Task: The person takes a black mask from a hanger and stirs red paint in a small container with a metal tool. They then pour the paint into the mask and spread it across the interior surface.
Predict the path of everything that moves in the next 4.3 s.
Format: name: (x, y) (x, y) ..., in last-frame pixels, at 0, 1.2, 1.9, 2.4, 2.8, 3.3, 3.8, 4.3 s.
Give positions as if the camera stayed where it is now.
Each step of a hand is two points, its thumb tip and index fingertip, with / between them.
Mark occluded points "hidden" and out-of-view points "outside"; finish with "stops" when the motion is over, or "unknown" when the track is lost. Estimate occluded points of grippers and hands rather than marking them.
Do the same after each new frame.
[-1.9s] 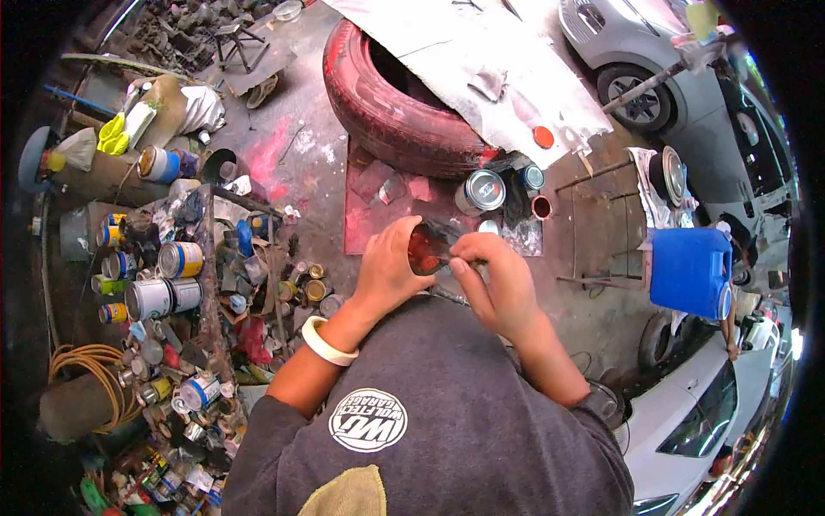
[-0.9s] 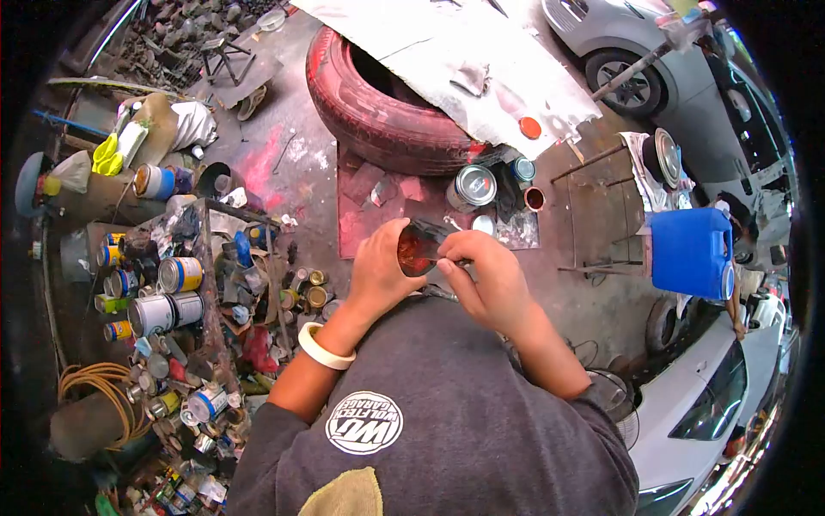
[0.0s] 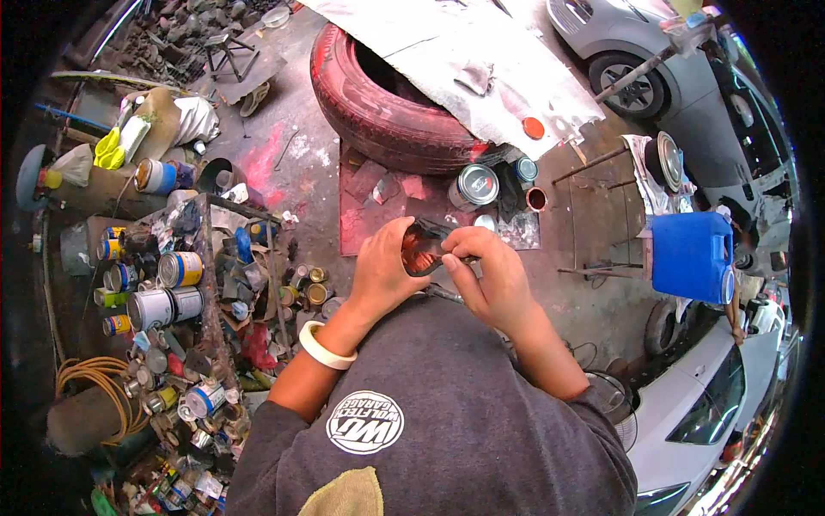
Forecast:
flat metal stirring tool: (437, 255) (436, 260) (438, 260) (438, 265) (441, 268) (442, 263) (453, 275) (449, 270)
right hand: (444, 264)/(456, 252) (443, 269)/(455, 255) (444, 269)/(456, 255) (444, 274)/(457, 260) (445, 275)/(458, 261) (448, 272)/(460, 259) (455, 281)/(468, 267) (452, 275)/(464, 264)

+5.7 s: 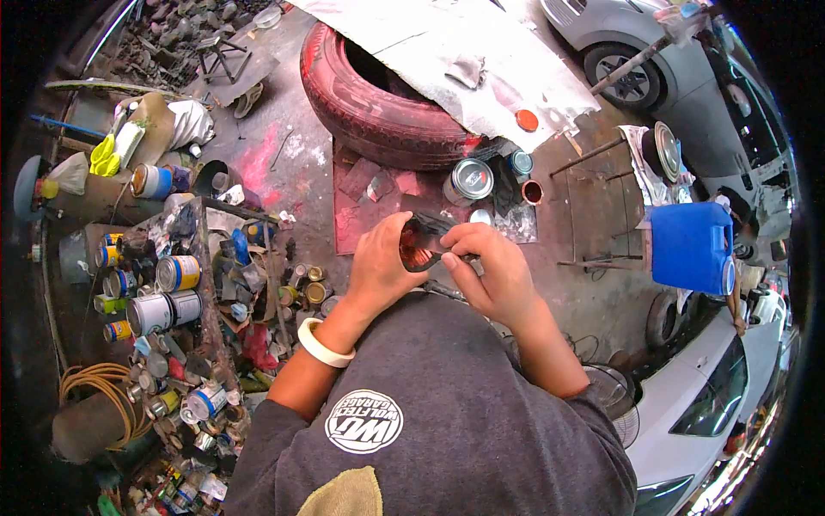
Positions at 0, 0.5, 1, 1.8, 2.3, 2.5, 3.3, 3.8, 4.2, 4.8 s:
black mask used as paint strainer: (421, 240) (422, 238) (421, 232) (410, 223) (411, 220) (424, 216) (391, 239) (361, 265) (326, 283) (341, 264)
spray gun with metal cup: (418, 252) (417, 248) (414, 244) (404, 234) (406, 229) (416, 230) (400, 238) (369, 262) (330, 278) (346, 260)
flat metal stirring tool: (437, 254) (441, 262) (469, 238) (458, 188) (466, 187) stops
left hand: (422, 267)/(408, 214) (419, 265)/(405, 210) (420, 259)/(402, 206) (417, 245)/(393, 200) (421, 242)/(393, 197) (427, 241)/(402, 197) (405, 250)/(383, 219) (373, 273)/(349, 246) (352, 288)/(309, 264) (362, 274)/(327, 245)
right hand: (447, 259)/(456, 250) (446, 274)/(455, 259) (501, 229)/(504, 225) (502, 182)/(499, 182) (500, 185)/(497, 187) (456, 199)/(451, 201) (397, 262)/(397, 256) (365, 287)/(360, 277) (340, 310)/(324, 291) (351, 289)/(343, 277)

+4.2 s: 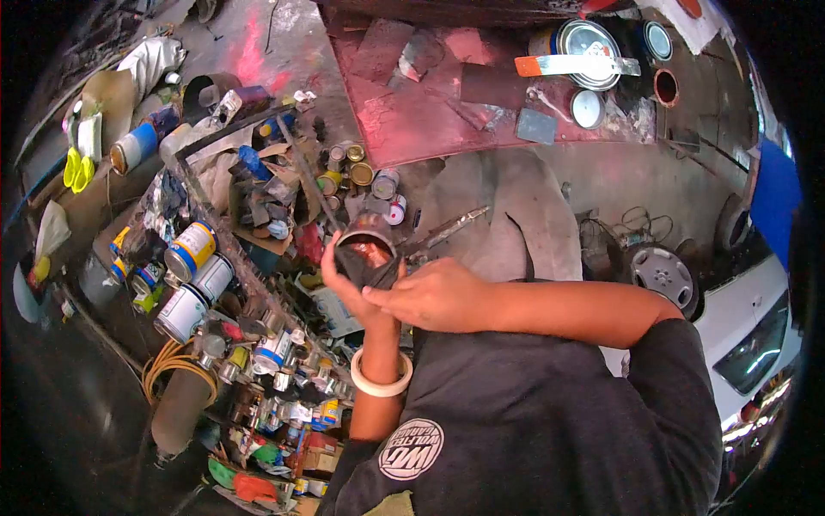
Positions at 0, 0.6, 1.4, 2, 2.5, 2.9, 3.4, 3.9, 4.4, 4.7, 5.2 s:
black mask used as paint strainer: (365, 268) (381, 249) (443, 123) (443, 138) (445, 140) (456, 127) (453, 128) (450, 121) (416, 179) (437, 226) (543, 224)
spray gun with metal cup: (369, 253) (389, 230) (450, 116) (448, 130) (444, 135) (442, 139) (451, 139) (448, 134) (410, 197) (436, 242) (536, 248)
small open can of red paint: (664, 88) (664, 88) (664, 88) (664, 88) (664, 88) (664, 88) (664, 88) (664, 88) (665, 90) (676, 91) (758, 170)
left hand: (406, 256)/(331, 241) (419, 243)/(349, 216) (465, 138)/(419, 88) (474, 148)/(413, 111) (473, 154)/(409, 115) (476, 146)/(416, 97) (487, 154)/(422, 96) (476, 141)/(419, 90) (453, 186)/(373, 155) (478, 223)/(382, 200) (569, 224)/(508, 178)
right hand: (395, 310)/(365, 292) (406, 298)/(390, 279) (472, 166)/(473, 148) (467, 187)/(466, 171) (474, 189)/(475, 172) (507, 116)/(501, 112) (486, 113)/(481, 108) (580, 152)/(580, 140) (642, 101)/(676, 88) (653, 96)/(676, 84) (724, 176)/(751, 146)

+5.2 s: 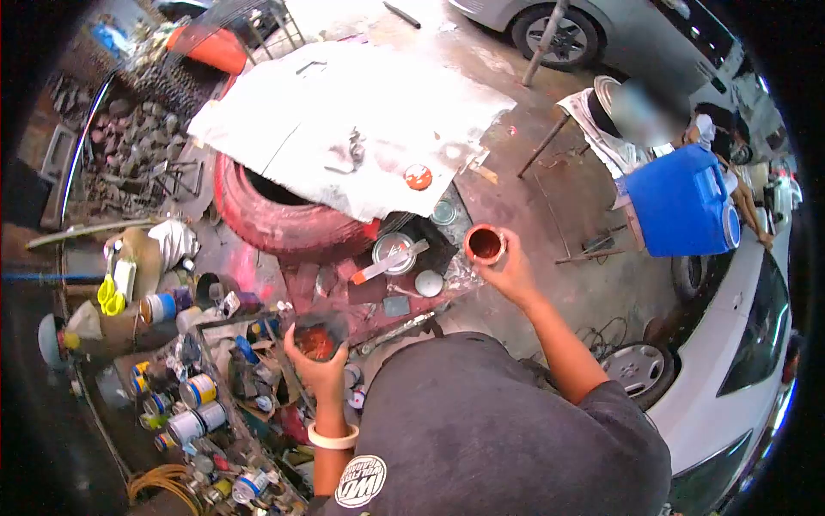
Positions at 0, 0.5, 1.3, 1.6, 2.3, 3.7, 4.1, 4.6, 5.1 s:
black mask used as paint strainer: (317, 338) (312, 361) (352, 471) (371, 472) outside outside outside (272, 514) (274, 507)
spray gun with metal cup: (317, 347) (316, 369) (359, 472) (378, 472) outside outside outside outside (277, 511)
small open can of red paint: (485, 245) (382, 285) (316, 316) stops
blue rectangular thinner tin: hidden hidden (382, 425) (382, 425) (382, 425) (297, 444) (304, 430) (365, 374) (361, 356)
left hand: (340, 340)/(292, 322) (336, 371)/(282, 355) (367, 459)/(338, 481) (386, 460)/(356, 482) (398, 506)/outside outside outside (286, 513)/(251, 511) (284, 504)/(258, 509)
right hand: (473, 271)/(495, 231) (389, 311)/(393, 251) (325, 330)/(311, 299) (346, 334)/(325, 308) (376, 402)/(357, 399) (321, 445)/(287, 446) (330, 444)/(294, 420) (339, 376)/(319, 348) (316, 355)/(317, 328)

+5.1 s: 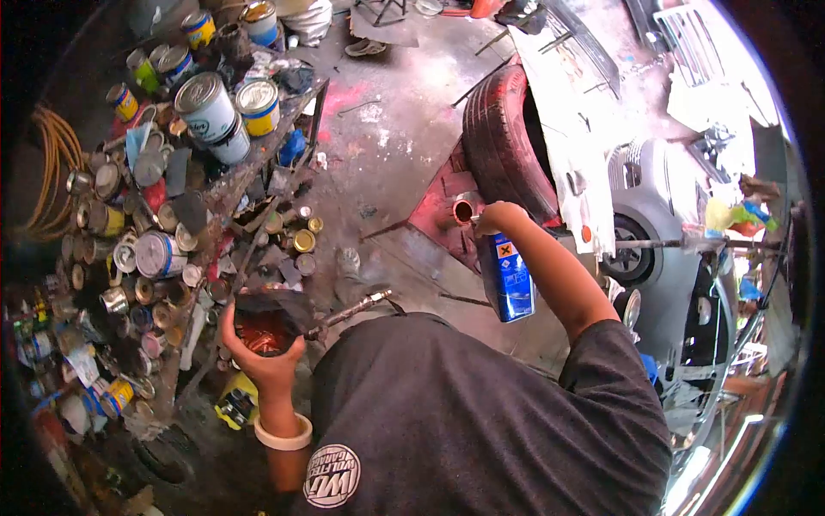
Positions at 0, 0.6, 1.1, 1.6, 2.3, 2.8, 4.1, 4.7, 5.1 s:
black mask used as paint strainer: (269, 324) (265, 317) (266, 319) (265, 322) (265, 328) (267, 328) (429, 278) (505, 246) (499, 212)
spray gun with metal cup: (267, 335) (264, 327) (265, 328) (264, 331) (264, 337) (266, 338) (422, 284) (502, 252) (496, 217)
blue rectangular thinner tin: (507, 272) (510, 262) (515, 253) (515, 249) (516, 250) (511, 255) (571, 313) (577, 286) (588, 280)
left hand: (294, 331)/(228, 305) (291, 326)/(226, 303) (292, 325)/(225, 302) (290, 330)/(225, 307) (291, 332)/(225, 313) (293, 335)/(226, 313) (433, 301)/(427, 238) (501, 266)/(511, 216) (494, 234)/(507, 173)
right hand: (481, 237)/(488, 223) (479, 235)/(486, 226) (473, 228)/(483, 218) (470, 226)/(484, 217) (471, 227)/(483, 217) (469, 229)/(479, 218) (574, 318)/(598, 319) (575, 283)/(594, 293) (538, 267)/(552, 256)

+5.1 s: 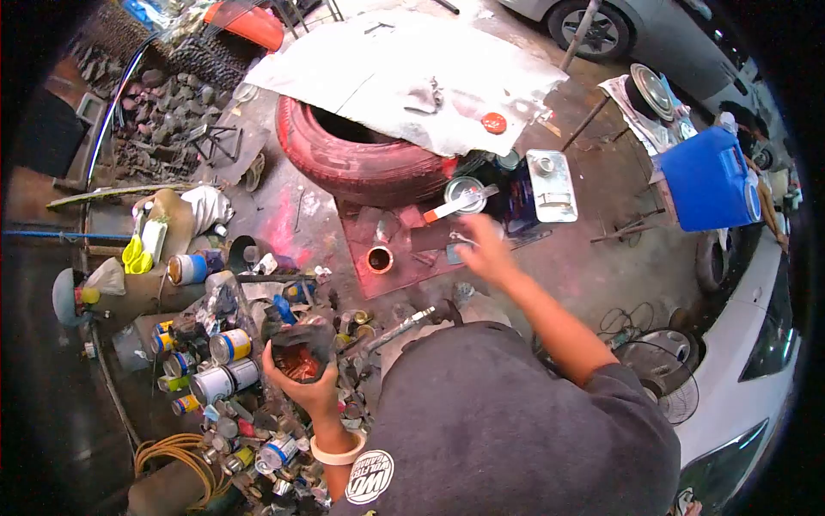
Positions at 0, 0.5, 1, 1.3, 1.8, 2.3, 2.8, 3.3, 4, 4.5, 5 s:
black mask used as paint strainer: (302, 355) (259, 377) (278, 341) (299, 325) (330, 309) (351, 306) (355, 310) (345, 313) (356, 308) stops
spray gun with metal cup: (300, 365) (258, 384) (276, 349) (298, 333) (329, 317) (351, 314) (357, 319) (348, 322) (357, 318) stops
small open can of red paint: (379, 259) (377, 258) (414, 272) (433, 258) (428, 264) (378, 300) (344, 309) (331, 315) (322, 317) (325, 321) (325, 325)
left hand: (326, 357)/(267, 341) (284, 377)/(233, 359) (299, 353)/(253, 322) (320, 339)/(279, 305) (347, 324)/(308, 285) (366, 331)/(331, 281) (370, 336)/(335, 279) (364, 333)/(323, 278) (371, 338)/(335, 277) stops
right hand: (458, 252)/(464, 220) (372, 275)/(384, 244) (401, 292)/(418, 253) (414, 282)/(439, 242) (410, 296)/(432, 248) (397, 323)/(372, 268) (387, 322)/(318, 278) (379, 322)/(299, 288) (375, 330)/(286, 290) (384, 333)/(285, 296) (382, 336)/(287, 301)

